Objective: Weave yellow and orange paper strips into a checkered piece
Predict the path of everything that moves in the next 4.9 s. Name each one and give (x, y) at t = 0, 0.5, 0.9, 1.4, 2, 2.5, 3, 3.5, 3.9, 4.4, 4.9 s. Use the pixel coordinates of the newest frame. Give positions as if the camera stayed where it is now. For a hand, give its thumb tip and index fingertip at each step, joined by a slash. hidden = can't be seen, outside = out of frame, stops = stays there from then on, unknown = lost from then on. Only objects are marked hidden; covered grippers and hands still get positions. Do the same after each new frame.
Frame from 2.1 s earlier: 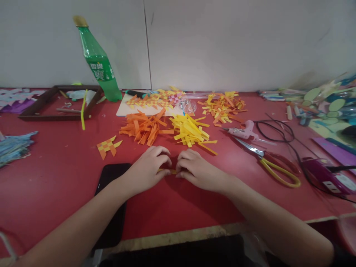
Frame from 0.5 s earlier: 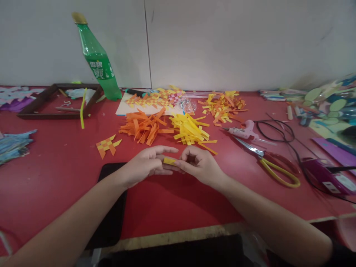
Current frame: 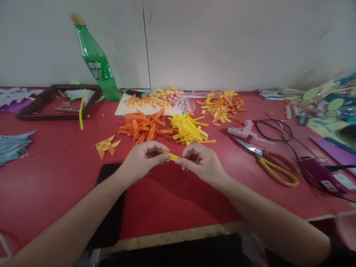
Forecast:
yellow paper strip: (173, 157) (174, 152) (174, 151) (173, 151) (172, 149) (174, 150) (174, 154) (170, 164) stops
yellow paper strip: hidden hidden hidden hidden hidden hidden hidden hidden (199, 138) (188, 161) (180, 168)
left hand: (171, 155)/(168, 152) (168, 149)/(165, 148) (167, 149)/(165, 145) (166, 148)/(163, 146) (167, 151)/(163, 142) (165, 149)/(164, 144) (168, 156)/(167, 152) (172, 167)/(169, 162) (171, 163)/(170, 160) (169, 171)/(178, 168) (171, 169)/(175, 160)
right hand: (176, 161)/(184, 160) (181, 153)/(185, 153) (182, 153)/(186, 150) (182, 153)/(186, 149) (183, 151)/(185, 148) (183, 150)/(187, 147) (183, 152)/(185, 149) (192, 142)/(189, 139) (195, 138)/(193, 139) (188, 148)/(185, 144) (181, 158)/(183, 159)

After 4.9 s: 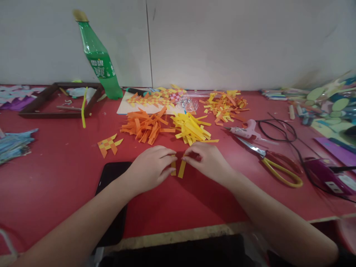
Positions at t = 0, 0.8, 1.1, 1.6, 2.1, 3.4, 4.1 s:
right hand: (183, 157)/(186, 159) (179, 164)/(175, 160) (179, 167)/(175, 161) (179, 168)/(175, 160) (177, 168)/(174, 158) (178, 169)/(173, 158) (191, 161)/(173, 152)

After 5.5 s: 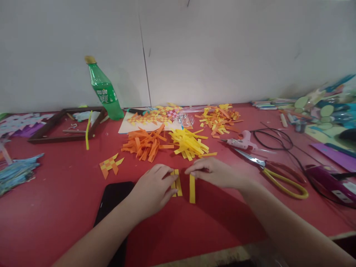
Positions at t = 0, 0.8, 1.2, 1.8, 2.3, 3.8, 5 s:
yellow paper strip: (192, 188) (185, 182) stops
orange paper strip: hidden hidden hidden hidden (152, 147) (174, 169) (160, 168)
left hand: (175, 189)/(178, 177) (167, 185)/(171, 183) (153, 175)/(162, 172) (146, 157)/(146, 150) (155, 149)/(154, 143) (169, 170)/(173, 170) (152, 162)/(160, 160)
right hand: (192, 171)/(185, 174) (184, 177)/(181, 176) (165, 147)/(163, 148) (168, 127)/(159, 128) (157, 143)/(153, 146) (181, 180)/(182, 169) (248, 138)/(235, 140)

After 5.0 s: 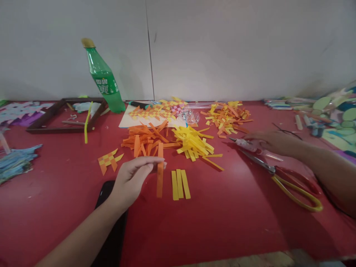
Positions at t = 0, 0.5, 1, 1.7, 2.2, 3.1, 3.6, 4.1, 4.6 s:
orange paper strip: (160, 170) (163, 166) (166, 163) (168, 160) (168, 160) (162, 161) (161, 159) stops
pink hot glue gun: (248, 145) (240, 156) (223, 177) (211, 183) (211, 183) (230, 141) (247, 149) (250, 143) (246, 147)
left hand: (151, 162)/(161, 161) (165, 170)/(165, 155) (167, 174)/(168, 155) (167, 178)/(173, 160) (167, 176)/(172, 160) (165, 171)/(162, 149) (164, 169)/(159, 148) (161, 166)/(155, 144) (162, 167)/(158, 156)

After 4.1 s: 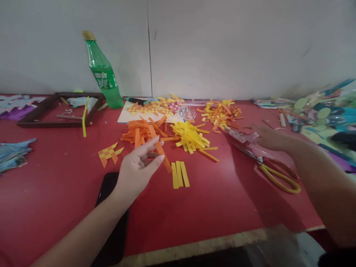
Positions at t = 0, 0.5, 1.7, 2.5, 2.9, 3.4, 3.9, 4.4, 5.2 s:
yellow paper strip: (185, 174) (185, 174) (198, 160) (189, 169) (190, 169) (191, 168) (191, 169) (193, 170) (194, 171)
orange paper strip: (160, 148) (161, 150) (175, 163) (178, 166) (180, 168) stops
left hand: (164, 155)/(156, 136) (164, 156)/(160, 147) (177, 170)/(176, 155) (180, 174)/(181, 160) (180, 178)/(181, 163) (182, 180)/(183, 164) (182, 180)/(184, 165) (181, 179)/(184, 165) (182, 180)/(186, 166)
right hand: (260, 135)/(246, 129) (183, 164)/(183, 162) (185, 159)/(181, 146) (184, 169)/(189, 160) (187, 168)/(194, 159) (184, 169)/(192, 158) (183, 171)/(191, 159) (182, 172)/(189, 158) (182, 173)/(187, 159)

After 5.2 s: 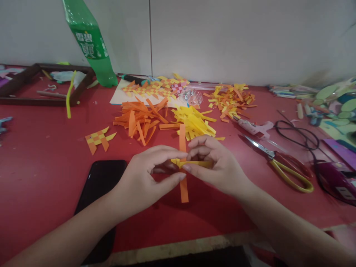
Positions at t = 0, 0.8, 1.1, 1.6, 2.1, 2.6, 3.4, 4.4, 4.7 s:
left hand: (182, 175)/(188, 158) (179, 171)/(188, 157) (178, 173)/(188, 158) (182, 169)/(179, 145) (182, 168)/(177, 146) (182, 169)/(177, 145) (181, 169)/(169, 155) (181, 167)/(167, 159) (182, 168)/(167, 160)
right hand: (183, 166)/(190, 150) (184, 166)/(191, 152) (184, 167)/(190, 152) (186, 167)/(194, 152) (186, 169)/(192, 150) (186, 167)/(193, 154) (187, 168)/(195, 154) (188, 167)/(197, 154) (188, 167)/(199, 157)

